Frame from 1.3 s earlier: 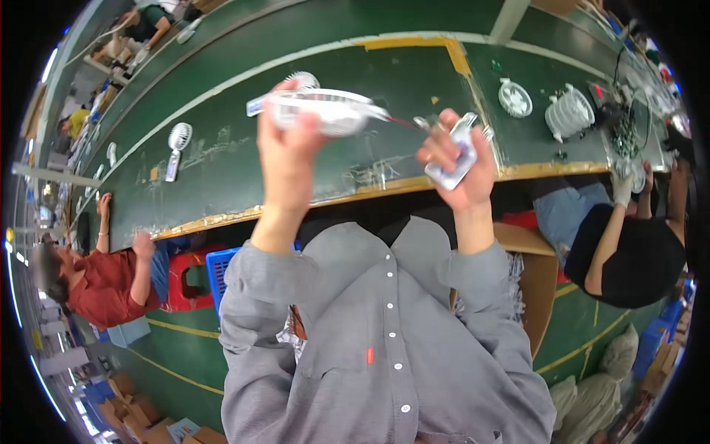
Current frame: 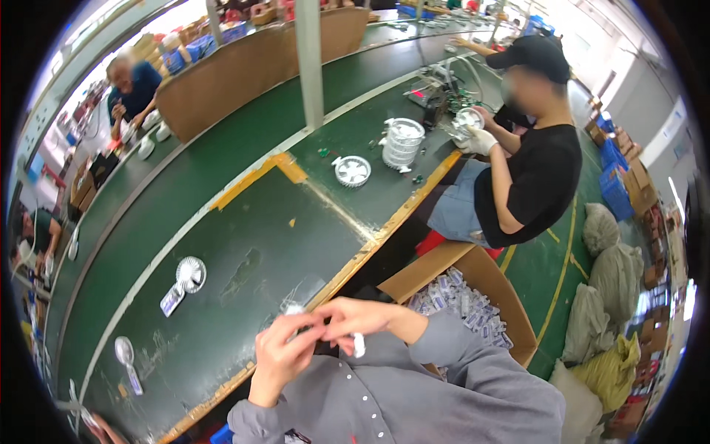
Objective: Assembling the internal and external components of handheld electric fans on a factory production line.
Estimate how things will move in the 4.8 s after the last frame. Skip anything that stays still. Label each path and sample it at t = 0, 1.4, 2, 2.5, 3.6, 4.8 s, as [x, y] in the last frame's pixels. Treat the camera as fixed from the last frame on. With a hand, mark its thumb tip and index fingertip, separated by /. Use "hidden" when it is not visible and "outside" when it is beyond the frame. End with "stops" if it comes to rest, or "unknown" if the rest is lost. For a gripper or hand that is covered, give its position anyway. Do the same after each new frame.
white fan head with wired circuit board: [294, 311] [346, 334] hidden hidden [340, 209] [344, 166]
white fan handle shell with purple label: [358, 344] [373, 376] [368, 385] [427, 346] hidden hidden
white fan head with wired circuit board: [191, 273] [191, 273] [191, 273] [191, 273] [187, 272] [262, 319]
white fan handle shell with purple label: [172, 300] [172, 300] [172, 300] [172, 300] [165, 303] [322, 293]
left hand: [310, 335]/[318, 328] [334, 362]/[338, 356] [322, 378]/[316, 375] [259, 351]/[251, 341] [204, 279]/[171, 265] [277, 330]/[240, 311]
right hand: [322, 334]/[311, 335] [345, 360]/[353, 375] [337, 389]/[342, 403] [401, 338]/[398, 346] [349, 204]/[348, 200] [319, 316]/[315, 317]

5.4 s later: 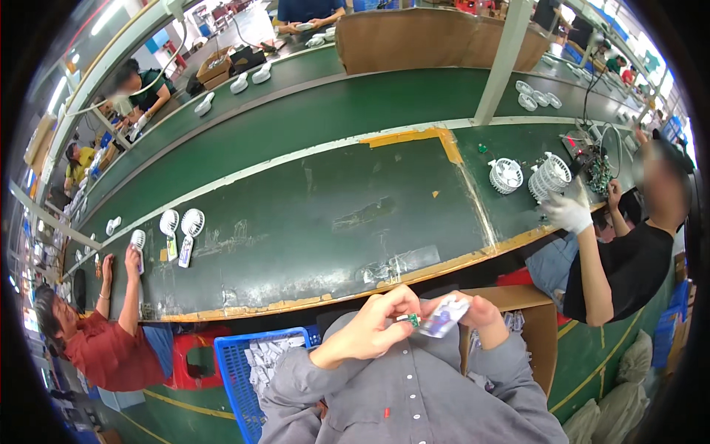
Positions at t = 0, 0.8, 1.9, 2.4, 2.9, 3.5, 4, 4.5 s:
white fan head with wired circuit board: [388, 305] [377, 360] [350, 242] hidden hidden [426, 358] [485, 387] [512, 314]
white fan handle shell with purple label: [445, 316] hidden [481, 347] hidden hidden hidden hidden hidden
left hand: [409, 328]/[413, 314] [402, 329]/[405, 309] [333, 281]/[333, 271] [426, 308]/[434, 295] [373, 306]/[377, 293] [431, 322]/[438, 300] [387, 320]/[387, 307] [289, 258]/[282, 240]
right hand: [477, 299]/[421, 308] [407, 320]/[405, 314] [474, 325]/[473, 335] [447, 314]/[451, 299] [392, 330]/[399, 303] [428, 369]/[438, 354] [491, 387]/[491, 386] [517, 330]/[526, 324]

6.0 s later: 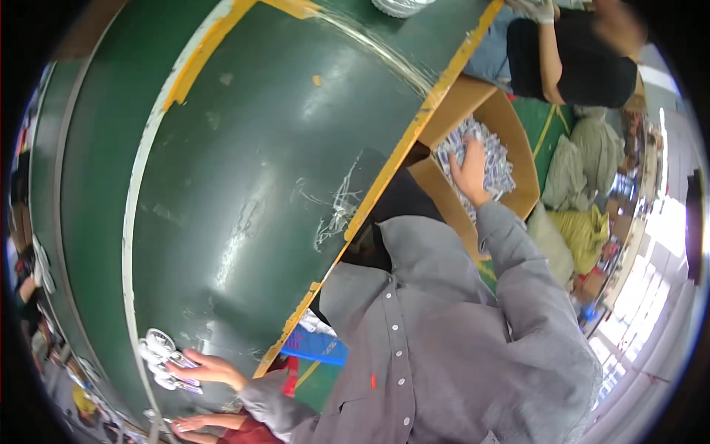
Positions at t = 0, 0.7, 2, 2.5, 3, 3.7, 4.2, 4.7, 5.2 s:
white fan handle shell with purple label: hidden hidden hidden hidden hidden hidden [220, 357] [220, 357] [214, 343]
left hand: [187, 351]/[169, 362] [365, 252]/[361, 238] [274, 162]/[263, 153] [268, 127]/[253, 117] [283, 134]/[281, 123] [298, 156]/[283, 147] [360, 289]/[353, 282] [297, 360]/[285, 367] [225, 326]/[207, 342]
right hand: [447, 156]/[460, 136] [441, 182]/[447, 181] [440, 191]/[440, 181] [460, 212]/[461, 193] [456, 210]/[451, 191] [447, 197]/[446, 186] [437, 182]/[437, 177] [434, 172]/[434, 165] [434, 176]/[435, 169]

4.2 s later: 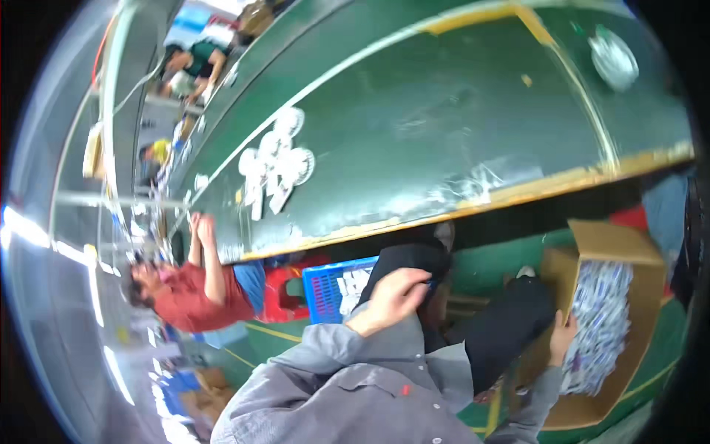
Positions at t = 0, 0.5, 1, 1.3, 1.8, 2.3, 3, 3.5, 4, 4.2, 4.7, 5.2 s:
white fan head with wired circuit board: [296, 165] [296, 165] [298, 171] [299, 179] [298, 162] [408, 152] [313, 255] [411, 306] [411, 315] [411, 307] [331, 302] [360, 309]
white fan handle shell with purple label: [281, 198] [281, 198] [290, 189] [294, 199] [298, 198] [330, 232] [416, 320] [434, 356] [479, 364] [474, 364] [597, 324] hidden
left hand: [419, 291]/[422, 278] [309, 281]/[296, 271] [310, 193]/[287, 184] [307, 198]/[289, 190] [307, 195]/[291, 177] [446, 182]/[428, 153] [317, 238]/[325, 228] [391, 290]/[360, 263] [458, 344]/[451, 335] [451, 341]/[443, 338] [377, 301]/[380, 290] [422, 320]/[423, 305]
right hand: [558, 313]/[562, 310] [565, 303]/[569, 299] [562, 304]/[568, 301] [558, 303]/[564, 303] [559, 314]/[576, 310] [427, 200]/[453, 149] [437, 290]/[431, 255] [471, 339]/[461, 340] [478, 322]/[482, 330] [470, 328]/[480, 333] [601, 292]/[604, 300] [430, 315]/[441, 263]

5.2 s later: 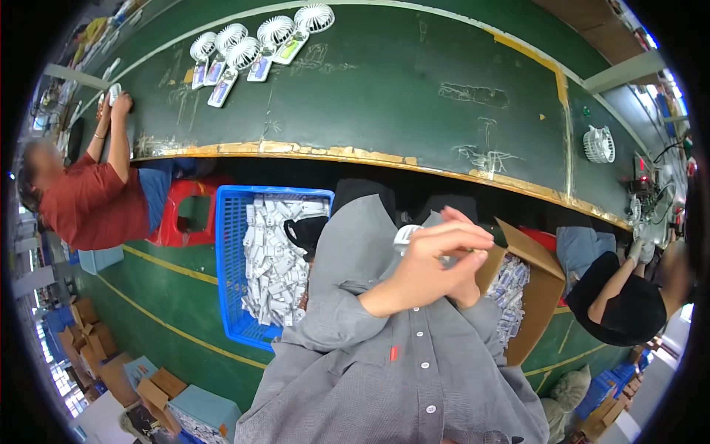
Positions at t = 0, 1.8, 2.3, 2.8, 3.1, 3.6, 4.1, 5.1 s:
white fan head with wired circuit board: [408, 238] [614, 171] [613, 149] stops
white fan head with wired circuit board: [314, 18] [314, 18] [329, 9] [372, 21] [444, 29] [525, 123] [512, 156] [576, 209]
white fan handle shell with yellow-green label: [290, 49] [290, 49] [329, 51] [368, 56] [483, 91] [546, 163] [554, 150] [502, 277]
left hand: [484, 257]/[493, 244] [339, 234]/[343, 214] [312, 46]/[298, 31] [372, 59]/[368, 50] [477, 97]/[469, 87] [518, 192]/[521, 158] [507, 172]/[512, 132] [501, 243]/[520, 239]
right hand: [432, 257]/[454, 212] [610, 167]/[601, 167] [522, 152]/[535, 138] [504, 203]/[505, 195] [519, 163]/[507, 140] [532, 159]/[537, 152] [540, 144]/[539, 130] [506, 247]/[499, 251]

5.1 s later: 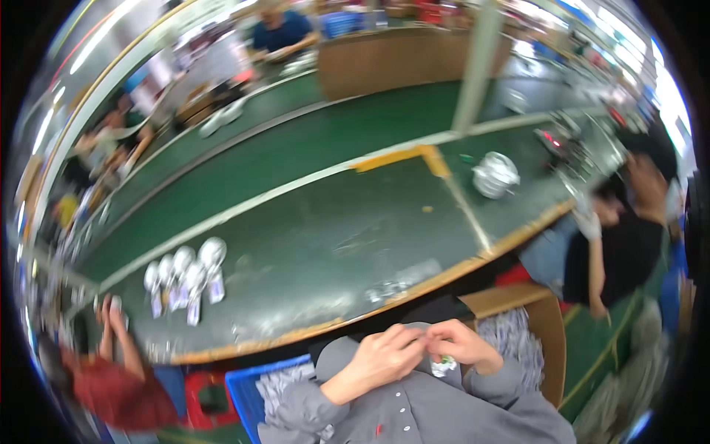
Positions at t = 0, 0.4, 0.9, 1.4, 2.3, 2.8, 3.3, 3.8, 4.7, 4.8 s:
white fan head with wired circuit board: [411, 316] [416, 340] [451, 280] [469, 245] [483, 224] stops
white fan handle shell with yellow-green label: [444, 365] [461, 378] hidden hidden hidden hidden hidden hidden hidden hidden
white fan head with wired circuit board: [213, 253] [213, 253] [213, 253] [213, 253] [322, 297] [364, 343] [362, 346] [349, 331] hidden hidden
white fan handle shell with purple label: [216, 289] [216, 289] [216, 289] [247, 283] [319, 269] [411, 336] [425, 350] [457, 335] [426, 372] [426, 373]
left hand: [415, 350]/[425, 341] [390, 317]/[390, 311] [419, 317]/[423, 310] [250, 272]/[227, 258] [334, 305]/[317, 278] [381, 342]/[388, 331] [372, 341]/[391, 337] [359, 324]/[378, 313] [416, 344]/[415, 339] [413, 346]/[410, 342]
right hand: [428, 347]/[426, 351] [479, 359]/[480, 365] [443, 341]/[470, 307] [483, 232]/[485, 225] [400, 303]/[403, 279] [409, 347]/[412, 333] [434, 362]/[423, 358] [481, 342]/[443, 337] [430, 340]/[427, 354] [429, 341]/[428, 355]

